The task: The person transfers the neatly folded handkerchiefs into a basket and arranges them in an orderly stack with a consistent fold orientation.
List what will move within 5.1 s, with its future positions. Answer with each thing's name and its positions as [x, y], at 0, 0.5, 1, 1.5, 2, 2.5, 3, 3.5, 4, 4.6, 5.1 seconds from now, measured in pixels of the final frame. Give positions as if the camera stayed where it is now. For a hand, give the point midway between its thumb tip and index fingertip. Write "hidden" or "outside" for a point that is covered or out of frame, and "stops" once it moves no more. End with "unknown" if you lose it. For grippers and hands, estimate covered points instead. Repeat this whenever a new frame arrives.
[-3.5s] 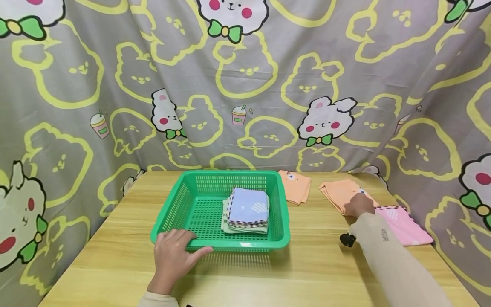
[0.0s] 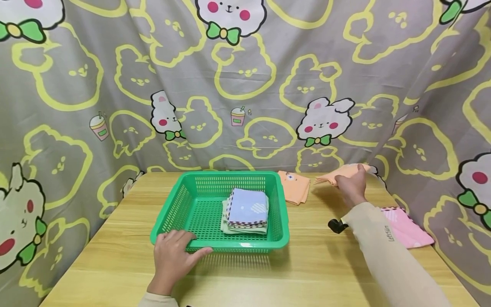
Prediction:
folded orange bear handkerchief: [341, 175] [339, 172] [335, 167] [329, 162] [324, 161] [319, 160] [315, 160] [311, 161] [307, 159] [302, 160] [300, 160]
right hand: [352, 172] [349, 168] [345, 164] [339, 159] [335, 156] [331, 156] [326, 155] [323, 153] [320, 152] [315, 153] [313, 152]

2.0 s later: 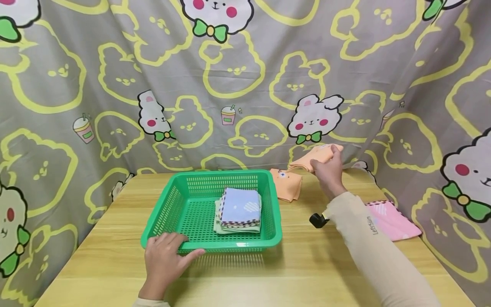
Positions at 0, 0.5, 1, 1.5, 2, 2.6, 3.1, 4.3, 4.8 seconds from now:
folded orange bear handkerchief: [315, 158] [310, 158] [306, 157] [302, 158] [298, 157] [293, 158] [291, 158] [278, 160] [275, 162]
right hand: [325, 153] [322, 153] [317, 152] [313, 151] [310, 150] [305, 150] [304, 150] [289, 152] [286, 153]

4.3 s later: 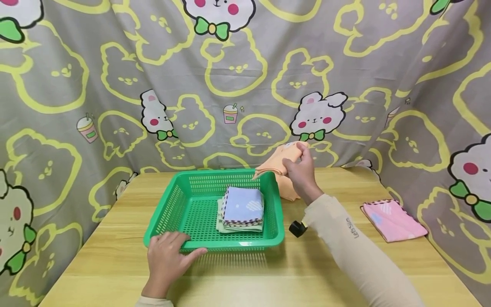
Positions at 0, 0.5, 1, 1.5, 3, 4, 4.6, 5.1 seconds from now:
folded orange bear handkerchief: [280, 159] [277, 161] [272, 162] [265, 164] [247, 167] [244, 179] [242, 180] [241, 182]
right hand: [291, 150] [288, 151] [284, 153] [277, 154] [260, 158] [255, 170] [253, 171] [251, 172]

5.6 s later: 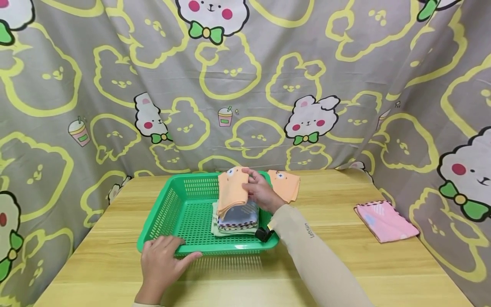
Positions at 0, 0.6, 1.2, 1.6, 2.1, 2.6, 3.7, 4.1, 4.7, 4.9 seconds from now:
folded orange bear handkerchief: [233, 188] [231, 189] [228, 191] [229, 198] [232, 200] [236, 203] stops
right hand: [242, 177] [240, 179] [238, 184] [237, 187] [243, 191] [249, 197] [247, 200] [249, 196] [274, 181] [281, 182]

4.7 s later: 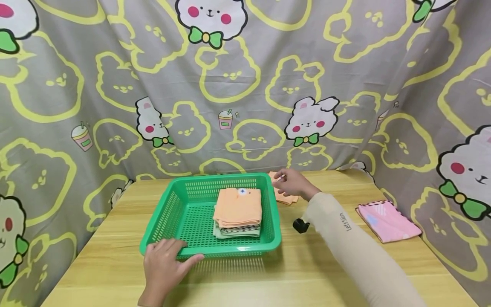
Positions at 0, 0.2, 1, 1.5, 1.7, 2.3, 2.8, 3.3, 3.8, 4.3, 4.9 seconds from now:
folded orange bear handkerchief: [285, 189] [285, 189] [285, 187] [287, 192] [287, 195] [292, 202] [292, 205] [293, 203] [293, 192] [294, 187] [294, 183]
right hand: [274, 182] [282, 183] [291, 201] [294, 208] [295, 203] [305, 199] [303, 197] [302, 194] [306, 182] [305, 175] [304, 170]

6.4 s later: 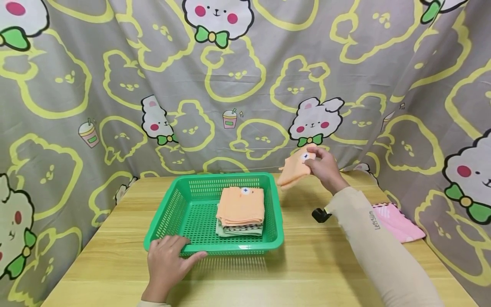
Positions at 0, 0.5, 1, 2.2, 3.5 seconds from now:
folded orange bear handkerchief: [296, 167] [294, 163] [290, 161] [277, 165] [264, 172]
right hand: [308, 155] [306, 150] [301, 148] [288, 152] [274, 158]

